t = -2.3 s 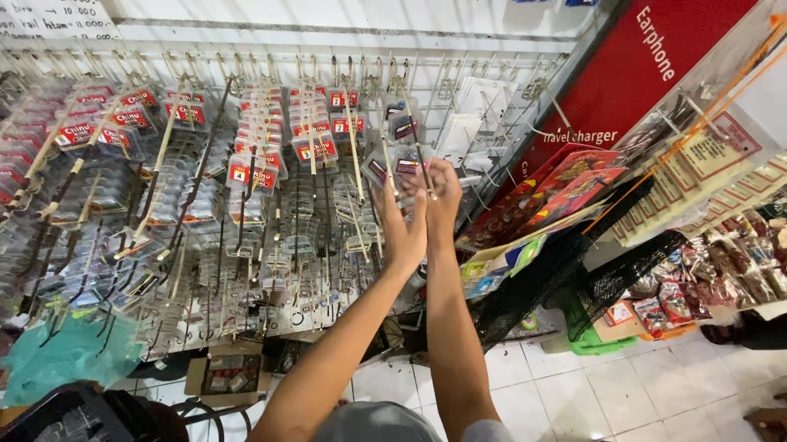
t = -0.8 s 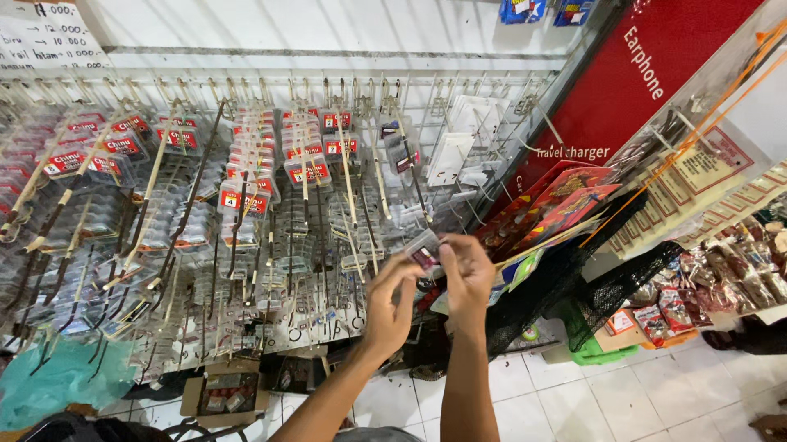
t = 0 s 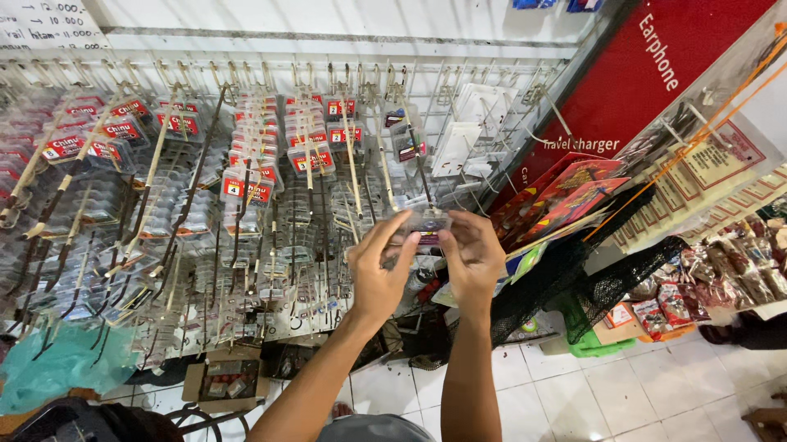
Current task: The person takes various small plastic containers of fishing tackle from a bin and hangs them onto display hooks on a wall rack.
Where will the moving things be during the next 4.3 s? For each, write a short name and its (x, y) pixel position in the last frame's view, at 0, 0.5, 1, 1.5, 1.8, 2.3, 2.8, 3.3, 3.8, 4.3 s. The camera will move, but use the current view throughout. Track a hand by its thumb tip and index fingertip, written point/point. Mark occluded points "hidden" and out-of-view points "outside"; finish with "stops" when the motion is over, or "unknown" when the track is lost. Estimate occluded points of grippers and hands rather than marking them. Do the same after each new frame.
clear tackle box with maroon label: (425, 231) (417, 209) (404, 177) hidden hidden hidden hidden hidden hidden hidden
left hand: (414, 241)/(410, 216) (416, 241)/(411, 210) (401, 295)/(403, 264) (156, 419)/(161, 407) outside outside outside outside outside outside
right hand: (446, 231)/(452, 216) (439, 207)/(444, 194) (419, 184)/(432, 167) (319, 355)/(308, 352) outside outside outside outside outside outside

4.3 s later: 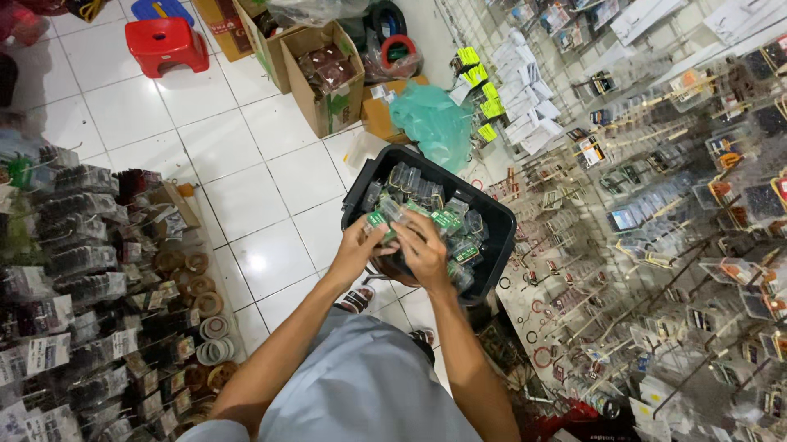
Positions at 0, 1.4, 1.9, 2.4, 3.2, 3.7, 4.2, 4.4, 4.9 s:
red-label Chinu size 2 hook box: hidden (474, 289) (518, 315) outside outside outside outside hidden hidden
left hand: (386, 232)/(389, 223) (390, 209)/(391, 204) (407, 224)/(412, 209) (432, 230)/(436, 208) (466, 229)/(456, 218) (469, 237)/(452, 215) (446, 264)/(441, 236) (432, 259)/(427, 236) (444, 257)/(441, 230)
right hand: (396, 236)/(389, 227) (483, 298)/(499, 304) (532, 326)/(530, 315) outside outside outside outside outside (658, 310)/(653, 307)

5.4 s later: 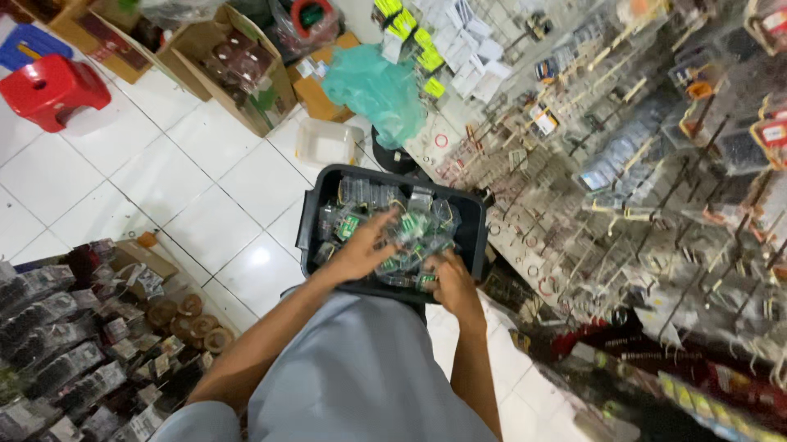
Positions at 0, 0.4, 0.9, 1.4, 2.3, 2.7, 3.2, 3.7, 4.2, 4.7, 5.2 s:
green-label size 10 hook box: (430, 275) (447, 247) (485, 254) (691, 246) hidden hidden hidden outside stops
green-label size 11 hook box: (400, 230) (380, 229) (407, 235) (454, 223) (442, 215) (449, 214) (438, 201) (587, 147) outside hidden hidden
left hand: (398, 254)/(400, 214) (399, 255)/(377, 213) (417, 247)/(401, 220) (460, 232)/(446, 204) (447, 221)/(442, 211) (453, 222)/(448, 209) (450, 200)/(443, 187) (586, 179)/(579, 120) unknown
right hand: (423, 289)/(425, 268) (457, 250)/(457, 243) (480, 264)/(487, 250) (654, 265)/(664, 244) outside outside outside outside unknown

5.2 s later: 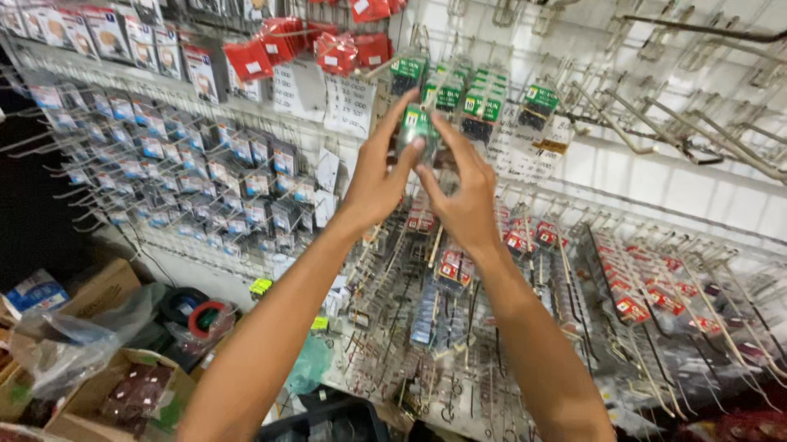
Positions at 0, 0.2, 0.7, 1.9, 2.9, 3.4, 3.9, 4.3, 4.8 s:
green-label size 11 hook box: (418, 130) (426, 120) (435, 115) stops
green-label size 10 hook box: hidden hidden hidden hidden outside (368, 435) (400, 426) (413, 435) outside
green-label size 8 hook box: hidden hidden hidden hidden outside outside (344, 430) (356, 432) (363, 397)
left hand: (419, 142)/(416, 90) (425, 133)/(415, 83) (427, 167)/(397, 114) outside outside outside/(315, 441) outside (362, 429)/(366, 417) (364, 404)/(366, 392)
right hand: (419, 169)/(435, 118) (425, 157)/(441, 110) (427, 161)/(440, 118) outside outside outside/(363, 421) (423, 436)/(394, 421) (423, 429)/(410, 425) (426, 430)/(416, 433)

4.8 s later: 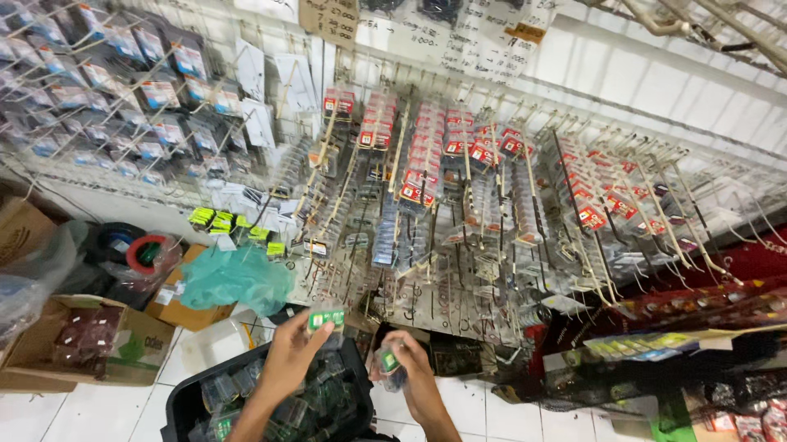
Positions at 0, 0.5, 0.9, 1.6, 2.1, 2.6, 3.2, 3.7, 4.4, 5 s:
green-label size 10 hook box: (389, 365) (401, 358) (467, 226) (438, 32) (443, 28) (446, 23) (436, 18) stops
green-label size 8 hook box: (326, 325) (375, 243) (367, 256) (338, 268) (338, 269) (337, 265) (394, 205) (651, 126) (630, 81) (620, 74)
left hand: (327, 333)/(329, 319) (386, 265)/(388, 240) (375, 283)/(372, 251) (350, 291)/(354, 265) (350, 289)/(352, 274) (351, 290)/(353, 261) (407, 238)/(398, 198) (639, 169)/(636, 69) (615, 107)/(612, 32) (576, 113)/(590, 52)
right hand: (391, 346)/(381, 350) (409, 345)/(402, 344) (465, 231)/(471, 200) (431, 29)/outside (438, 22)/outside (438, 22)/outside (408, 258)/(417, 216) (615, 146)/(681, 127) (602, 126)/(647, 82) (578, 122)/(604, 85)

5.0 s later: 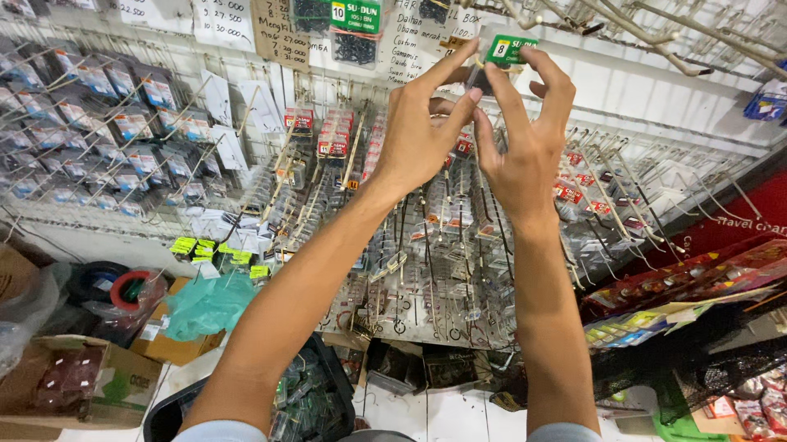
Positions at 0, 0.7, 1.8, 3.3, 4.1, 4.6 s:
green-label size 8 hook box: (505, 60) (474, 27) hidden hidden hidden hidden
left hand: (479, 97)/(480, 45) (468, 147)/(466, 90) (217, 405)/(213, 384) outside outside outside
right hand: (483, 105)/(490, 69) (451, 65)/(466, 27) (401, 173)/(408, 158) (284, 436)/(281, 418) (284, 419)/(293, 418) (289, 423)/(297, 418)

